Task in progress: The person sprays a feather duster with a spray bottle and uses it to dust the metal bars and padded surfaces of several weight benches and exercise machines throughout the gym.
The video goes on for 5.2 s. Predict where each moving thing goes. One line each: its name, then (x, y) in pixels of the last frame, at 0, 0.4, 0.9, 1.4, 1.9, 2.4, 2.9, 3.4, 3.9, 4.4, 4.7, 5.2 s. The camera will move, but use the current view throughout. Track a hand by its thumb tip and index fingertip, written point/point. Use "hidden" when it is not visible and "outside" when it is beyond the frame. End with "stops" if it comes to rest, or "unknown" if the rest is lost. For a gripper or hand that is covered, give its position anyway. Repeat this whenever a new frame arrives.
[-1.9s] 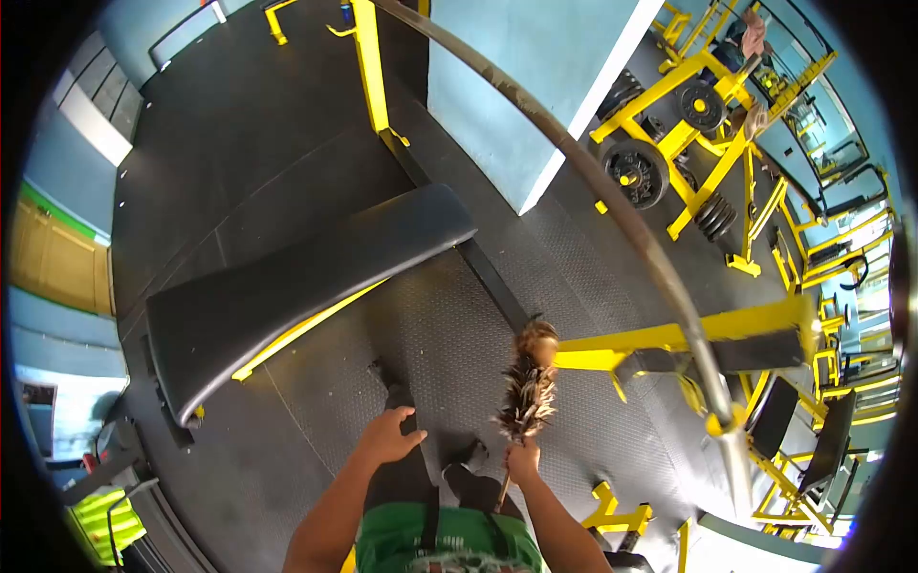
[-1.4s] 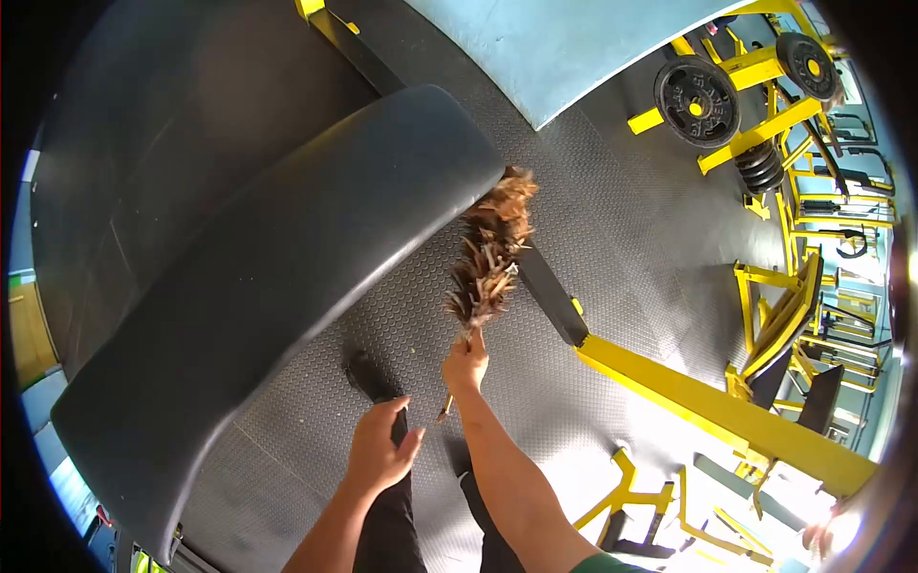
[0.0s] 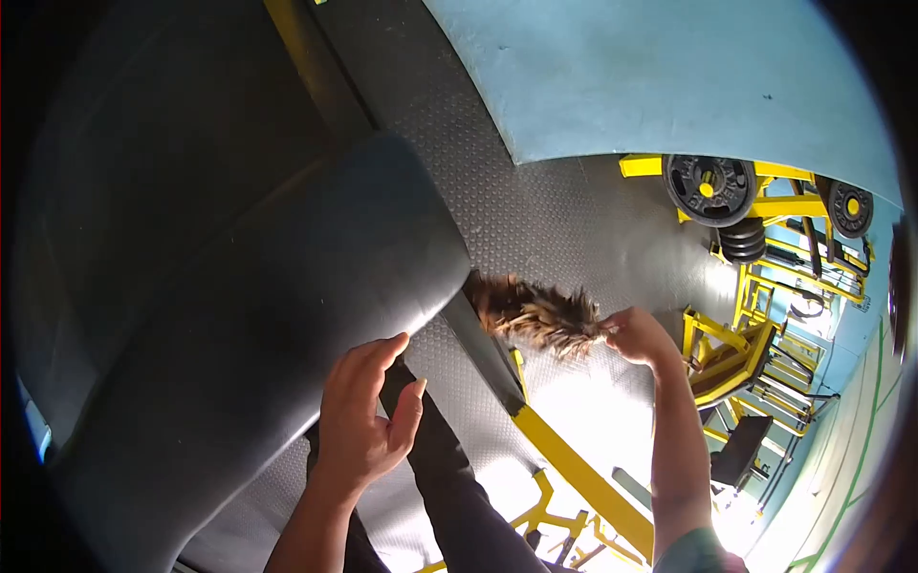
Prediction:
brown feather duster: (545, 318) (496, 212) (405, 89) outside outside (358, 109) (432, 96) (415, 154) (508, 305) (359, 484) (265, 555) outside
left hand: (414, 383)/(403, 339) (354, 221)/(348, 172) (366, 123)/(327, 86) (360, 128)/(323, 96) (323, 139)/(293, 97) (237, 284)/(199, 242) (236, 390)/(195, 349) (217, 458)/(179, 422) (255, 471)/(223, 432) (223, 525)/(193, 496) (211, 556)/(182, 530) outside/(174, 568)
right hand: (608, 331)/(595, 318) (566, 253)/(557, 238) (473, 134)/(469, 118) (381, 27)/(377, 19) (372, 43)/(377, 34) (479, 167)/(456, 135) (616, 187)/(572, 143) (596, 213)/(559, 185) (639, 327)/(605, 295) outside/(476, 539) outside outside

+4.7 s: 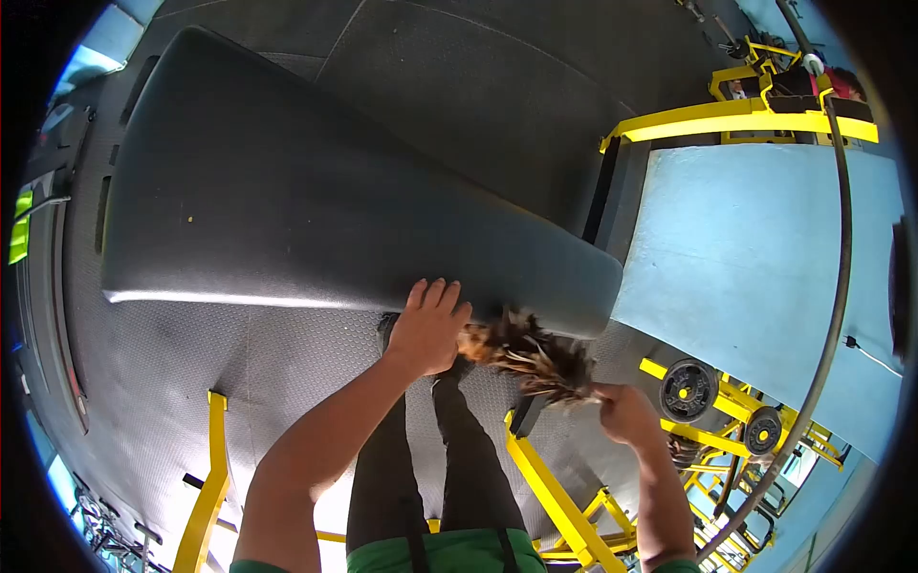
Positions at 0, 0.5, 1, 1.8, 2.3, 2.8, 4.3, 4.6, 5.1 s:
brown feather duster: (534, 358) (543, 387) (199, 386) (77, 351) (44, 201) (282, 70) (647, 316) (627, 345) (535, 285)
left hand: (450, 337)/(465, 304) (409, 352)/(398, 312) (244, 400)/(218, 380) (136, 376)/(138, 362) (84, 320)/(87, 299) (101, 322)/(100, 300) (551, 327)/(554, 300) (548, 329)/(549, 302) (513, 348)/(517, 321)
right hand: (617, 408)/(604, 390) (590, 425)/(579, 408) (332, 443)/(324, 414) (119, 369)/(115, 348) unknown

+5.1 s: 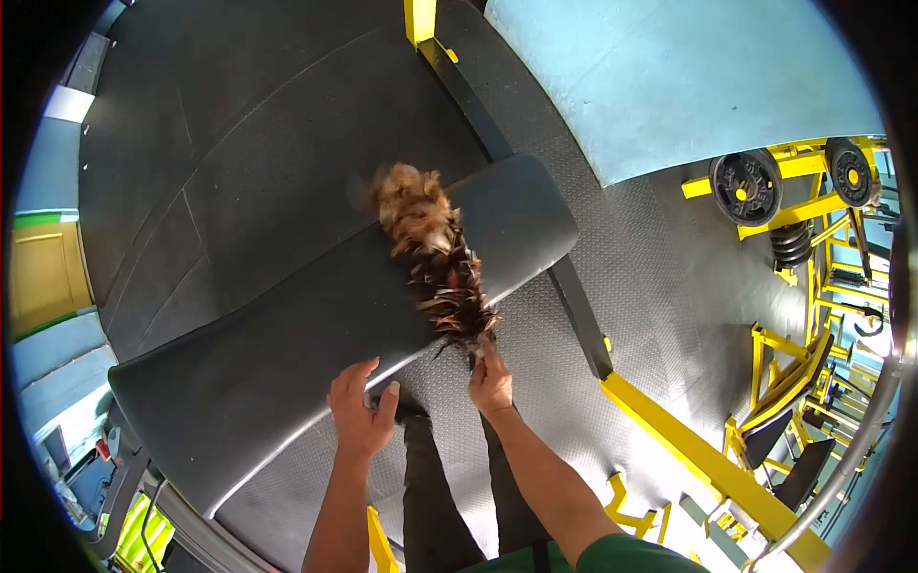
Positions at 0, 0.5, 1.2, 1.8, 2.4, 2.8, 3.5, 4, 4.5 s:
brown feather duster: (440, 268) (501, 273) (375, 341) (254, 444) (198, 398) (175, 458) (121, 456) (137, 479) (154, 477)
left hand: (392, 390)/(376, 364) (335, 396)/(318, 382) (279, 458)/(258, 445) (247, 508)/(223, 496) (204, 516)/(188, 516) (193, 505)/(190, 507) (191, 515)/(201, 516) (181, 495)/(184, 487) (190, 487)/(194, 477)
right hand: (490, 360)/(500, 339) (482, 379)/(489, 362) (398, 442)/(398, 431) (345, 478)/(334, 469) (286, 468)/(275, 456) (227, 481)/(211, 469) (116, 445)/(115, 444) (105, 472)/(108, 466) (124, 495)/(128, 485)

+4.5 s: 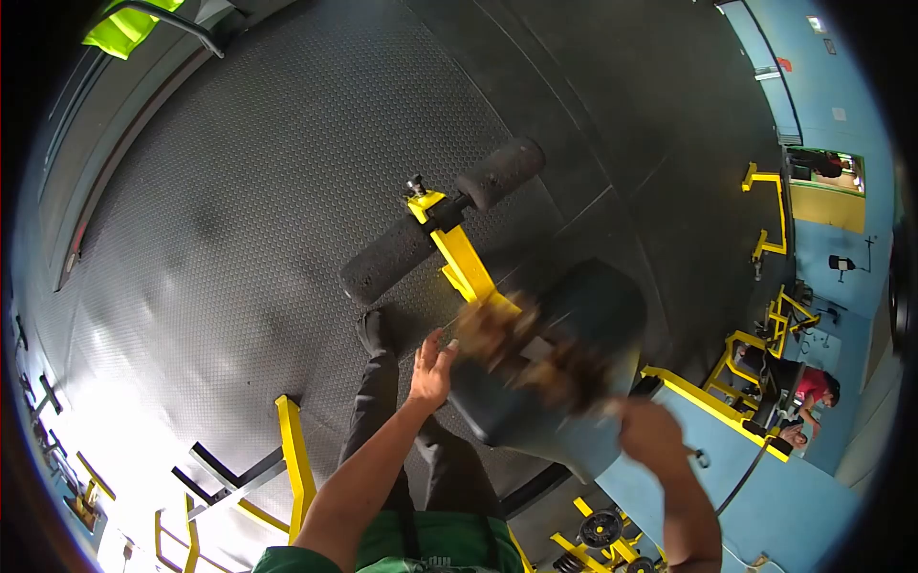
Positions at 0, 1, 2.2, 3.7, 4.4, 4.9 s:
brown feather duster: (538, 358) (469, 314) (470, 330) (408, 256) (444, 196) (397, 178)
left hand: (454, 353)/(441, 332) (355, 285)/(361, 258) (336, 206)/(347, 193) (356, 251)/(362, 234) (385, 192)/(390, 178) (374, 177)/(378, 171)
right hand: (631, 428)/(619, 411) (406, 366)/(425, 362) (404, 376)/(414, 371) (400, 371)/(413, 347) (438, 282)/(450, 267) (396, 244)/(400, 240)

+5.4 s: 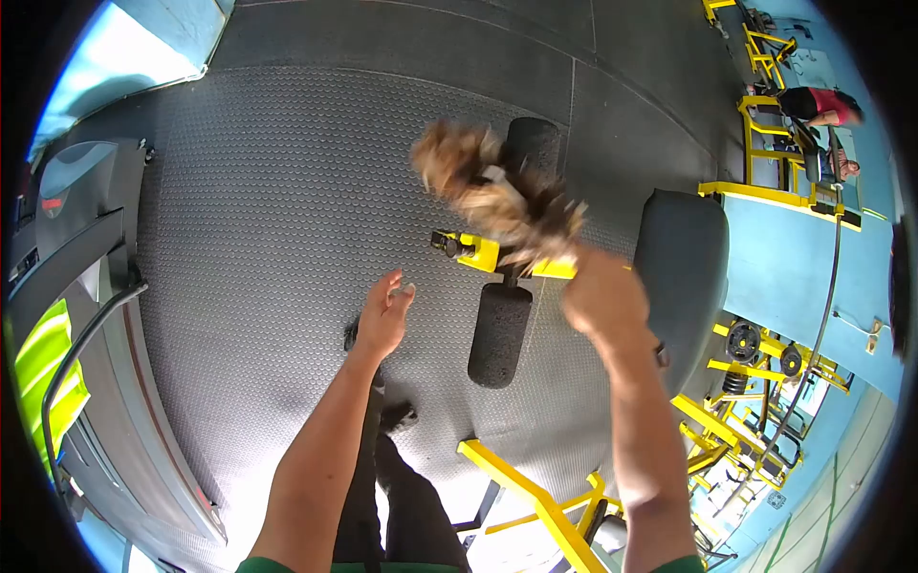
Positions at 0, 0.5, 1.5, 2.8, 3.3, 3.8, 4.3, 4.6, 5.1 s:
brown feather duster: (505, 203) (585, 198) (554, 520) hidden outside outside outside outside outside
left hand: (409, 289)/(398, 272) (404, 295)/(402, 287) (492, 487)/(491, 461) unknown
right hand: (592, 275)/(582, 248) (602, 296)/(599, 282) outside outside outside outside outside outside outside

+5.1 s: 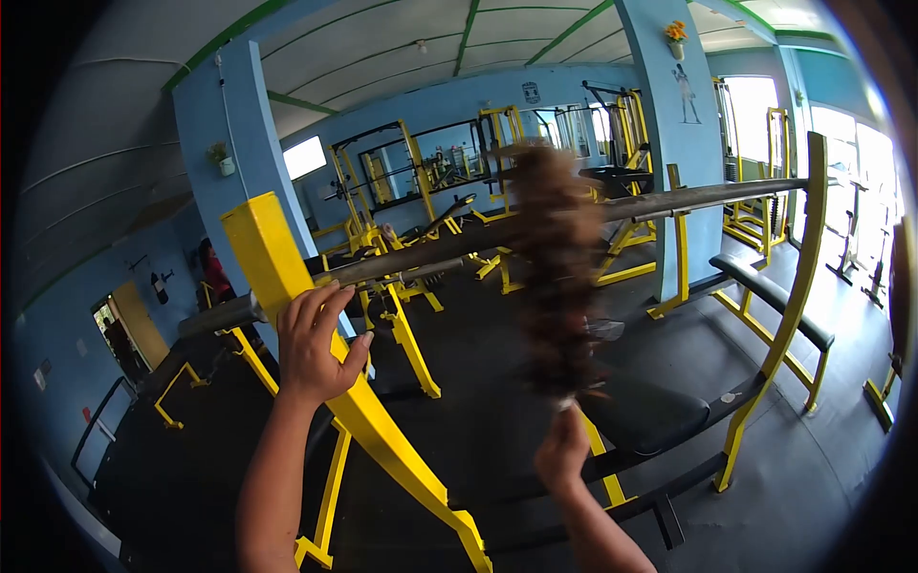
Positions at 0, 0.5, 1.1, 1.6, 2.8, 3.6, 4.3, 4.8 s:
brown feather duster: (556, 279) (628, 274) (426, 427) (435, 487) (440, 402) (491, 519) (354, 414) (324, 410)
left hand: (363, 335)/(349, 291) (411, 305)/(397, 251) (334, 413)/(314, 372) (409, 467)/(380, 437) (374, 518)/(350, 495) (373, 513)/(376, 504) (322, 510)/(338, 496) (328, 498)/(347, 483)
right hand: (553, 418)/(553, 404) (596, 416)/(600, 398) (480, 522)/(477, 512) (460, 561)/(456, 553) (507, 518)/(496, 515) (565, 517)/(555, 505) (379, 554)/(382, 552) (340, 529)/(345, 527)

